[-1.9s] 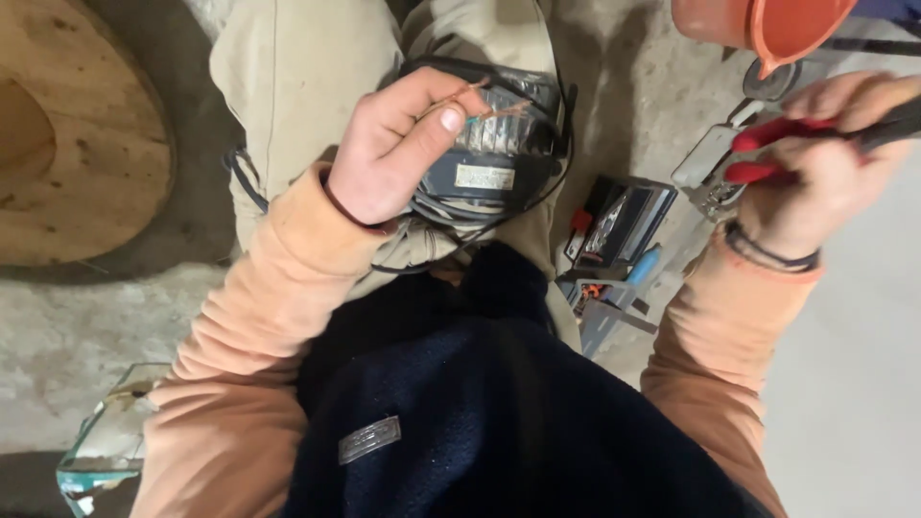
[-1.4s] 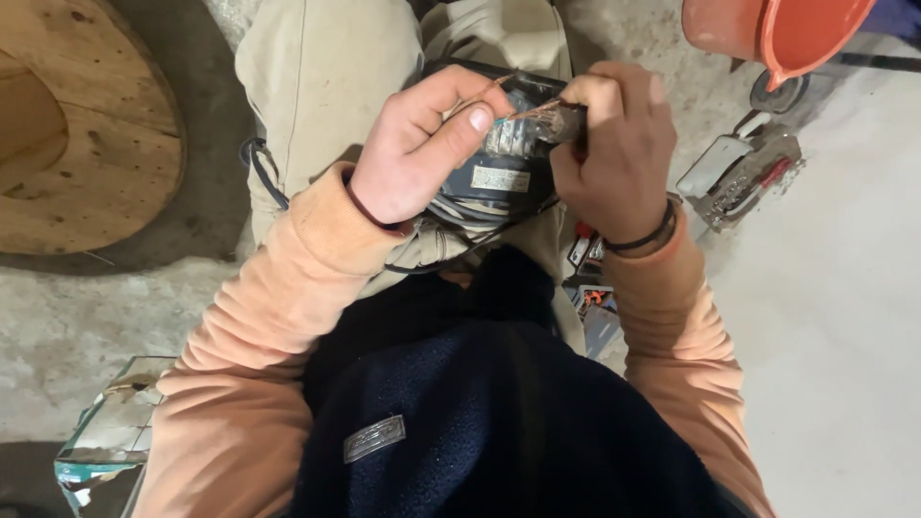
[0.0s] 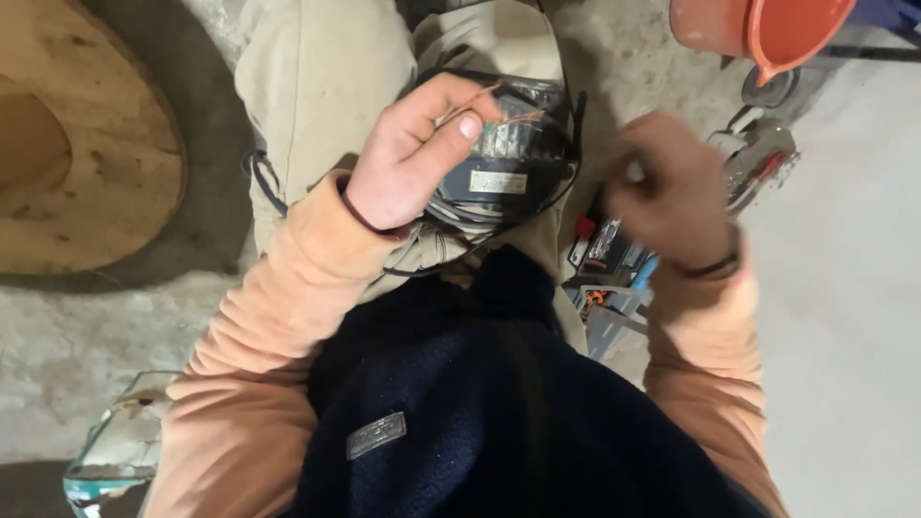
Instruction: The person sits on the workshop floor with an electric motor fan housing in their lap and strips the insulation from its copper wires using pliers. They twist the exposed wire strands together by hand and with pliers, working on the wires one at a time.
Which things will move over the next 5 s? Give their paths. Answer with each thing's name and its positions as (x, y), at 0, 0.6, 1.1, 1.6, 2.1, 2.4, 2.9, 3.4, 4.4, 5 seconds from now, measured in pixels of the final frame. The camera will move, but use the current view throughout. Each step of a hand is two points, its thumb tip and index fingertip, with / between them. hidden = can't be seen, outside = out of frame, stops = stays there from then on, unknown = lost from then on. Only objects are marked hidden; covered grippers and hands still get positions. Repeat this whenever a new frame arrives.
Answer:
red-handled pliers: (640, 173) (517, 178) (526, 179) stops
cable with stripped copper wire ends: (486, 109) (473, 111) (482, 119) (473, 117) (475, 109) (492, 126) (500, 127) (505, 131) (508, 147) (505, 153)
left hand: (478, 125)/(494, 117) (457, 120)/(469, 118) (468, 132)/(478, 122) (461, 127)/(471, 121) (466, 131)/(480, 122) (486, 142)/(493, 127) (488, 142)/(493, 126) (488, 140)/(485, 124) (487, 146)/(490, 130) (490, 156)/(493, 142)
right hand: (624, 179)/(626, 152) (470, 202)/(491, 142) (510, 119)/(513, 121) (509, 129)/(530, 115) (683, 83)/(676, 75) (532, 130)/(552, 118) (524, 116)/(538, 100) (518, 128)/(529, 126) (721, 52)/(726, 55) (527, 162)/(540, 149)

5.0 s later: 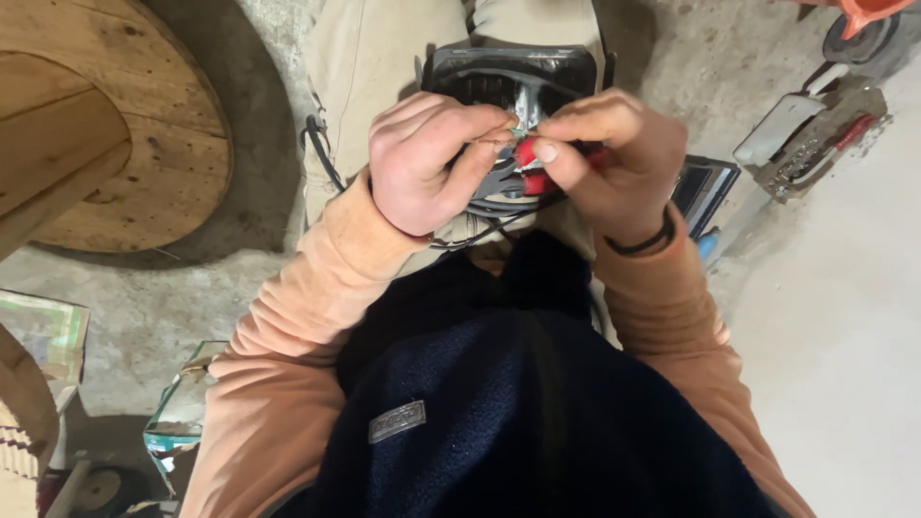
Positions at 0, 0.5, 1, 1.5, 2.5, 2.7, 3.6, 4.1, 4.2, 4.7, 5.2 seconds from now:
cable with stripped copper wire ends: (517, 132) (522, 143) (530, 153) (539, 158) (535, 148) (538, 147) (536, 131) (533, 134) (534, 132) (540, 136) (543, 146)
left hand: (499, 137)/(502, 122) (505, 141)/(506, 126) (515, 156)/(511, 144) (525, 163)/(519, 156) (521, 150)/(513, 143) (522, 147)/(516, 141) (522, 139)/(520, 130) (517, 142)/(521, 127) (516, 140)/(519, 127) (525, 146)/(525, 131) (524, 146)/(526, 135)
right hand: (541, 142)/(555, 127) (561, 149)/(549, 143) (544, 145)/(545, 143) (543, 158)/(553, 153) (625, 126)/(603, 100) (537, 174)/(554, 140) (535, 132)/(557, 127) (588, 122)/(606, 117) (640, 126)/(638, 128) (541, 134)/(587, 112) (537, 141)/(563, 131)

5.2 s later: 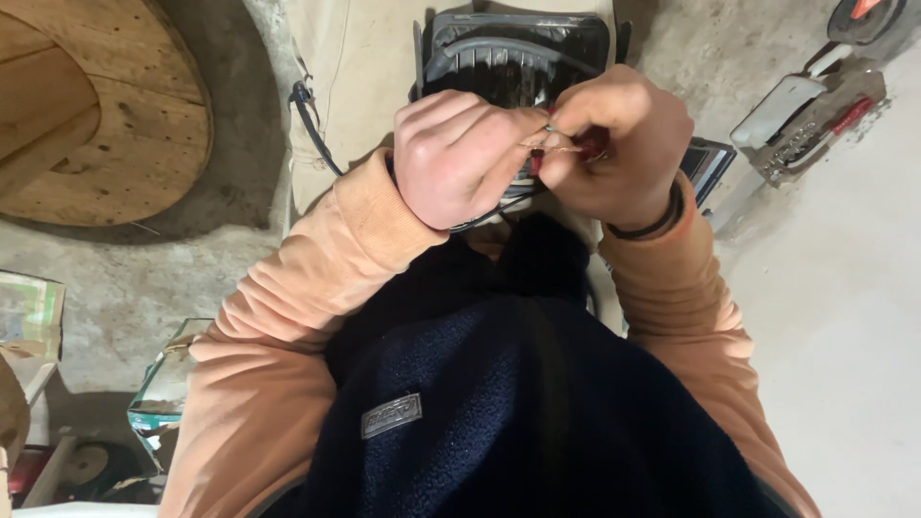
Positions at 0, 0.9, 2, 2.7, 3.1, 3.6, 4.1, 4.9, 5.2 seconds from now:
red-handled pliers: (547, 158) (611, 145) (583, 85) (588, 95) (784, 22) (586, 98) (568, 100) (561, 127) (570, 129)
cable with stripped copper wire ends: (548, 131) (469, 66) (494, 75) (504, 75) (497, 67) (495, 91) (506, 112) (496, 127) (508, 101)
left hand: (528, 130)/(531, 119) (467, 78)/(467, 89) (500, 105)/(509, 95) (506, 112)/(514, 105) (491, 96)/(504, 85) (489, 110)/(514, 84) (487, 124)/(489, 96) (488, 140)/(482, 117) (489, 129)/(499, 119)
right hand: (541, 125)/(570, 115) (577, 174)/(598, 112) (570, 61)/outside (598, 54)/(612, 35) (679, 85)/outside (578, 120)/(584, 63) (536, 134)/(548, 59) (818, 36)/(798, 7) (536, 161)/(569, 83)

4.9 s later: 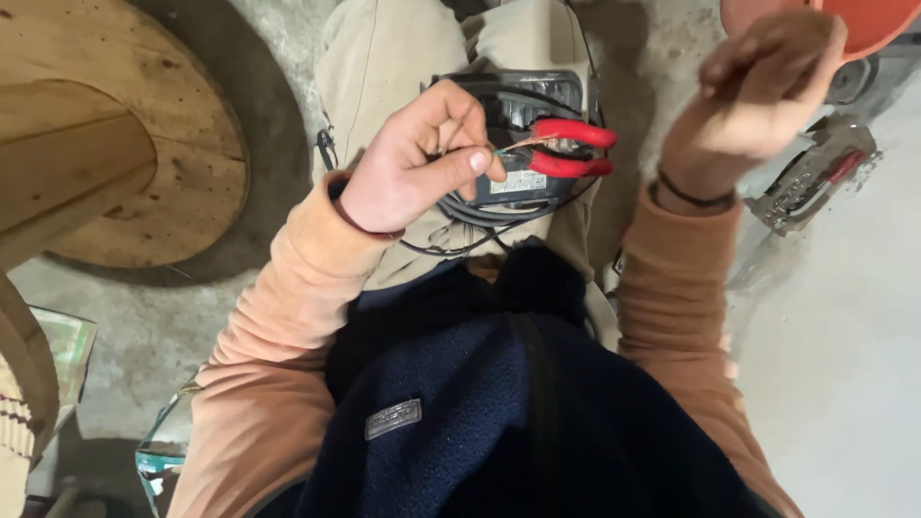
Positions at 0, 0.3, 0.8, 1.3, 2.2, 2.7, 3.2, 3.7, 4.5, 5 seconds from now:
red-handled pliers: (547, 147) (555, 149) (687, 137) (686, 184) (569, 135) (573, 161) (573, 187) (689, 146) (522, 160) (522, 168)
cable with stripped copper wire ends: (494, 147) (503, 124) (499, 136) (507, 152) (514, 173) (518, 194) (518, 223) (471, 178) (474, 214) (476, 219)
left hand: (487, 156)/(482, 139) (488, 145)/(496, 140) (489, 136)/(502, 146) (498, 150)/(506, 158) (510, 167)/(510, 176) (524, 188)/(523, 183) (506, 212)/(518, 205) (460, 175)/(478, 187) (472, 196)/(489, 212) (476, 204)/(492, 213)
right hand: (749, 77)/(733, 59) (530, 181)/(555, 117) (697, 124)/(655, 117) (631, 193)/(650, 161) (544, 142)/(561, 88) (556, 162)/(563, 127) (543, 190)/(561, 168) (647, 171)/(660, 124) (509, 151)/(506, 106) (518, 151)/(510, 120)

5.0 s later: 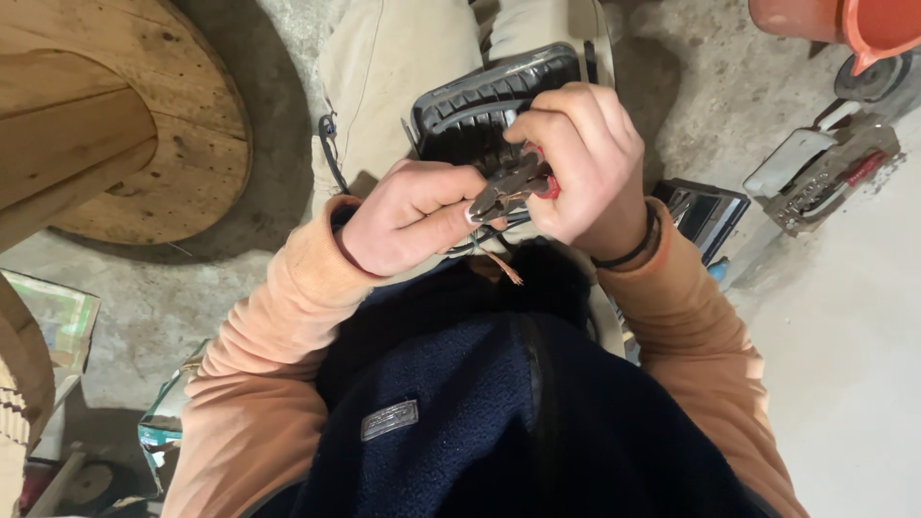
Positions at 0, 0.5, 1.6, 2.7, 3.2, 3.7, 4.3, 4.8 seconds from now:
red-handled pliers: (530, 178) (535, 187) (721, 133) (542, 179) (676, 158) (676, 88) outside hidden
cable with stripped copper wire ends: (479, 227) (484, 235) (449, 206) (479, 223) (453, 189) (470, 199) (494, 165) (495, 157)
left hand: (479, 212)/(496, 222) (487, 220)/(504, 223) (438, 207)/(471, 213) (467, 219)/(490, 225) (456, 196)/(452, 179) (463, 205)/(482, 202) (504, 185)/(524, 179) (529, 145)/(548, 135)
right hand: (525, 156)/(518, 124) (520, 183)/(531, 159) (660, 186)/(665, 124) (540, 191)/(536, 162) (656, 141)/(680, 118) (637, 123)/(675, 86) (402, 15)/outside unknown

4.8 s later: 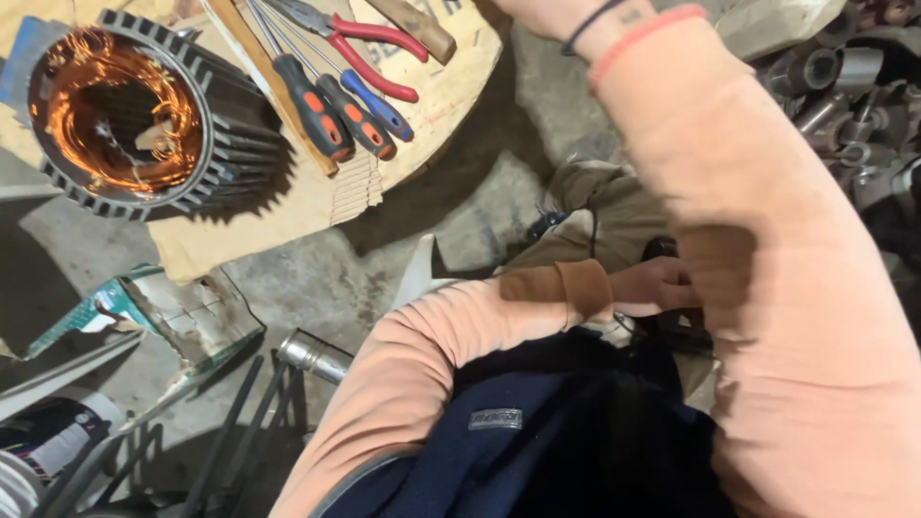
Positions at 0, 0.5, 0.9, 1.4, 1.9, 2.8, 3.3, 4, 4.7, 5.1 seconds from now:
cable with stripped copper wire ends: (731, 288) (720, 282) (711, 277) (709, 280) (702, 295) (703, 303) (702, 302) (698, 308) (715, 275) (715, 275)
left hand: (708, 297)/(719, 301) (708, 269)/(719, 265) (757, 291)/(748, 294) (740, 303)/(731, 303) (748, 306)/(723, 325) (739, 307)/(707, 319) (734, 307)/(701, 317) (735, 312)/(690, 309) (748, 276)/(772, 246) (630, 198)/(628, 176)

